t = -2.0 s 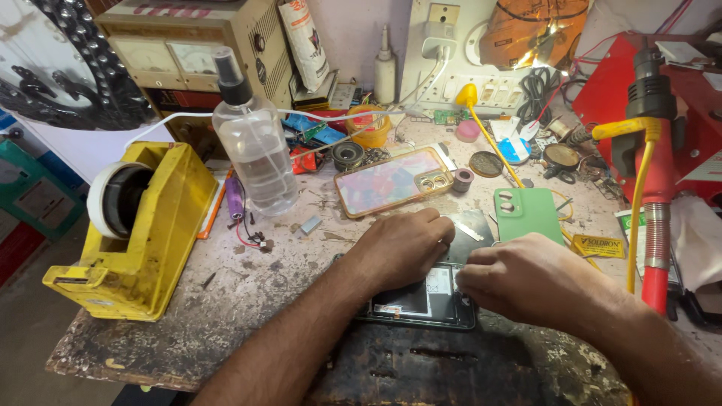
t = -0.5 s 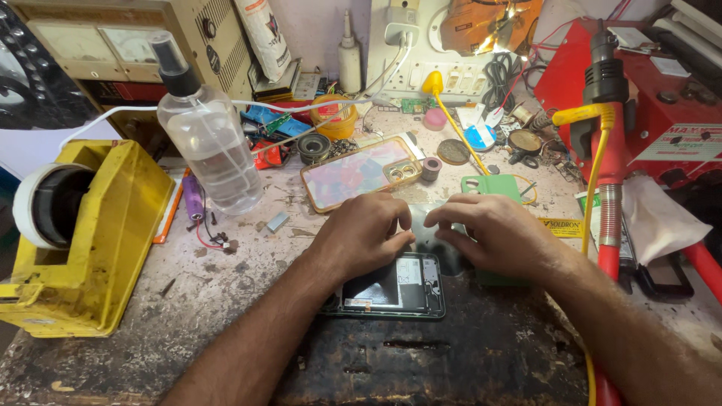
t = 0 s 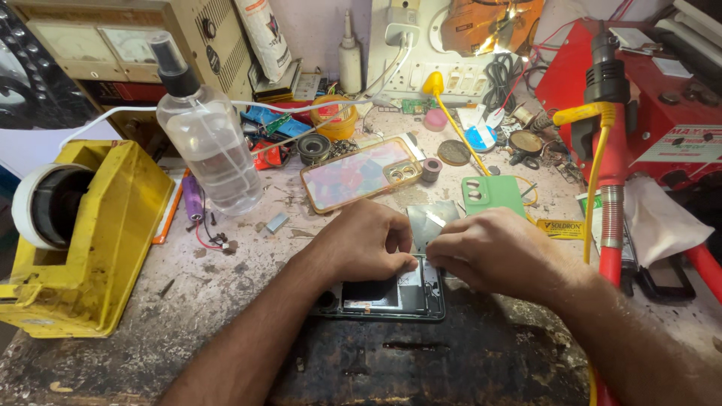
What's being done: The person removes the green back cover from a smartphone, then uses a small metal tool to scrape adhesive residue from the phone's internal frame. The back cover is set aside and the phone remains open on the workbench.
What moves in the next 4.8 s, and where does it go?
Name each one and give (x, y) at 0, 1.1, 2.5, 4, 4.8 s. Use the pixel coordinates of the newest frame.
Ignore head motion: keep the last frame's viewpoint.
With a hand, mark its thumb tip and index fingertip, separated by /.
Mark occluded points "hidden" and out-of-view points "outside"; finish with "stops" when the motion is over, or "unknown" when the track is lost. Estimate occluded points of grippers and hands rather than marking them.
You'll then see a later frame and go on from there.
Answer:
left hand: (410, 269)/(400, 254) (413, 272)/(403, 258) (391, 234)/(387, 225) (398, 228)/(398, 220) (393, 340)/(383, 300)
right hand: (436, 267)/(439, 260) (449, 263)/(449, 252) (425, 242)/(429, 236) (408, 236)/(405, 230) (440, 239)/(431, 212)

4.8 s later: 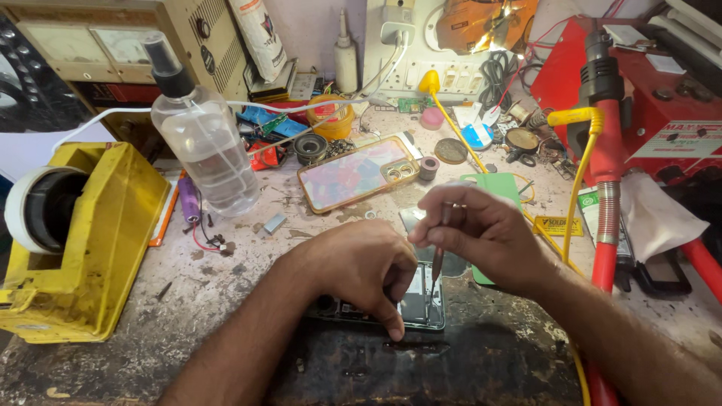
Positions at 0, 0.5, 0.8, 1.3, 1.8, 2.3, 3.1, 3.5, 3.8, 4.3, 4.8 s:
small precision screwdriver: (439, 255) (436, 258) (436, 263) (435, 271) (435, 271) (435, 271) (449, 266) (457, 263) (447, 240) (438, 231) (440, 235)
left hand: (393, 339)/(382, 299) (392, 334)/(379, 294) (393, 333)/(380, 294) (394, 329)/(376, 290) (445, 310)/(450, 245) (411, 292)/(425, 258) (411, 298)/(420, 287) (421, 297)/(416, 293) (411, 286)/(411, 272) (390, 233)/(384, 229) (398, 232)/(381, 224)
right hand: (438, 237)/(428, 211) (435, 240)/(429, 215) (432, 251)/(428, 229) (445, 268)/(422, 257) (438, 284)/(409, 259) (439, 271)/(416, 248) (446, 289)/(435, 274) (464, 247)/(445, 235) (462, 219)/(447, 202) (447, 208)/(432, 188) (443, 214)/(427, 191)

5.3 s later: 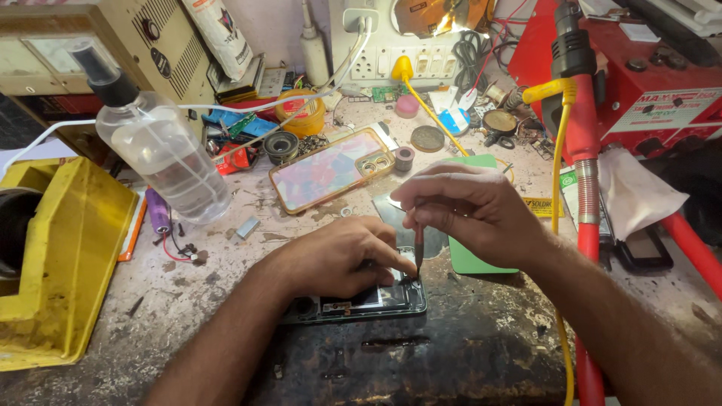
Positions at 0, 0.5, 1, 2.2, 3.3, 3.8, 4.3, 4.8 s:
small precision screwdriver: (419, 237) (422, 245) (424, 245) (429, 249) (430, 255) (429, 254) (426, 246) (451, 206)
left hand: (386, 291)/(415, 280) (387, 289)/(417, 280) (390, 289)/(420, 280) (395, 321)/(418, 269) (409, 282)/(416, 272) (409, 288)/(412, 270) (413, 285)/(412, 273) (417, 288)/(402, 284)
right hand: (421, 215)/(403, 196) (421, 224)/(405, 207) (419, 229)/(409, 202) (427, 268)/(405, 236) (442, 255)/(423, 246) (436, 251)/(417, 252) (438, 240)/(412, 228) (471, 161)/(452, 141)

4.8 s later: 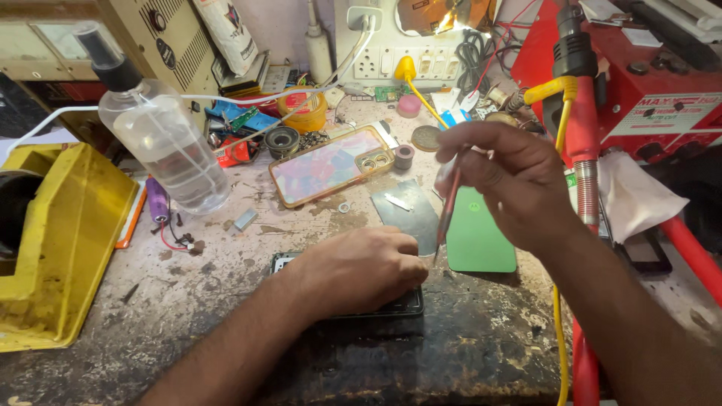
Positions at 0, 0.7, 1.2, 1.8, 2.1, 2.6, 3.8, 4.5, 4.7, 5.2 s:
small precision screwdriver: (449, 205) (437, 202) (441, 202) (436, 212) (435, 221) (418, 237) (430, 285) (434, 284) (433, 285) (425, 267)
left hand: (413, 288)/(398, 283) (413, 278)/(404, 273) (419, 290)/(410, 284) (406, 321)/(416, 288) (404, 304)/(400, 270) (393, 290)/(403, 272) (390, 283)/(394, 274) (395, 285)/(397, 275) (393, 284)/(394, 272) (394, 284)/(393, 266)
right hand: (470, 161)/(452, 140) (448, 173)/(432, 160) (452, 173)/(437, 160) (443, 180)/(429, 165) (439, 186)/(423, 168) (421, 209)/(405, 192) (453, 287)/(421, 280) (453, 292)/(426, 271) (451, 292)/(421, 279) (442, 266)/(408, 248)

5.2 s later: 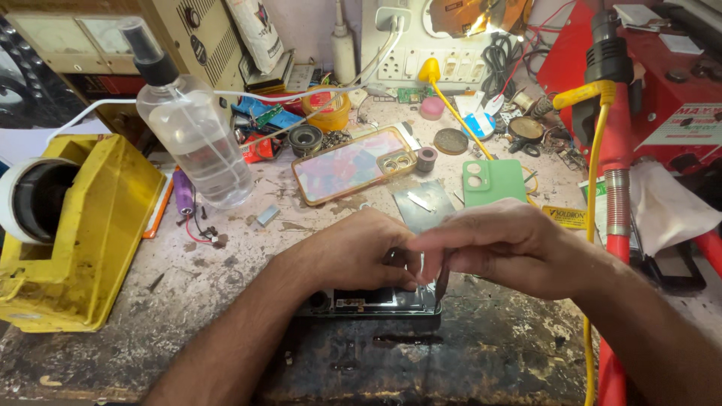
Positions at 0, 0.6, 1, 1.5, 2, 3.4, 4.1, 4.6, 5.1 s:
small precision screwdriver: (444, 271) (448, 275) (452, 306) (447, 286) (447, 283) (440, 282) (442, 280) (437, 285) (453, 263)
left hand: (410, 286)/(409, 269) (411, 296)/(412, 279) (413, 299)/(412, 280) (402, 327)/(415, 265) (401, 325)/(409, 265) (403, 327)/(396, 279) (406, 328)/(390, 280) (420, 302)/(428, 289) (419, 304)/(421, 288)
right hand: (461, 271)/(427, 250) (461, 282)/(430, 260) (492, 324)/(471, 314) (469, 297)/(457, 284) (458, 284)/(442, 276) (442, 289)/(425, 260) (465, 292)/(443, 284) (463, 309)/(446, 287) (444, 295)/(428, 271)

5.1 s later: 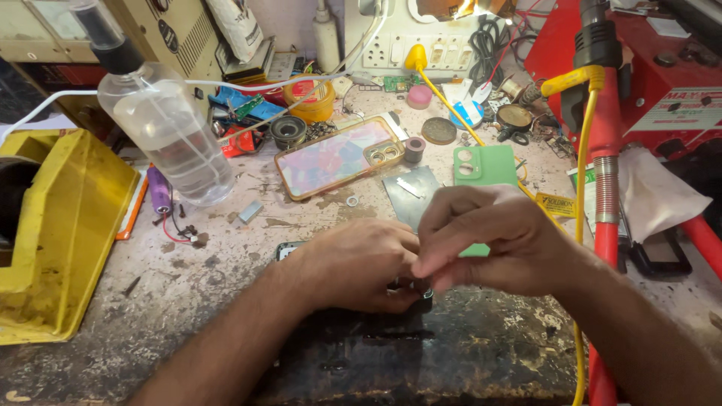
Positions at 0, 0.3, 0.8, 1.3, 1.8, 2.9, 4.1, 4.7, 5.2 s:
small precision screwdriver: (444, 257) (453, 244) (458, 207) (443, 243) (441, 246) (436, 240) hidden (468, 207) (441, 207)
left hand: (410, 297)/(412, 281) (413, 296)/(409, 292) (415, 296)/(407, 288) (413, 309)/(399, 299) (402, 309)/(396, 300) (388, 256)/(387, 247) (366, 265)/(350, 227) (373, 269)/(358, 235) (394, 301)/(390, 252)
right hand: (435, 288)/(418, 265) (476, 209)/(458, 201) (431, 218)/(412, 205) (429, 263)/(406, 243) (424, 266)/(413, 252) (422, 264)/(407, 248) (429, 291)/(429, 271) (471, 222)/(461, 214) (433, 213)/(432, 160)

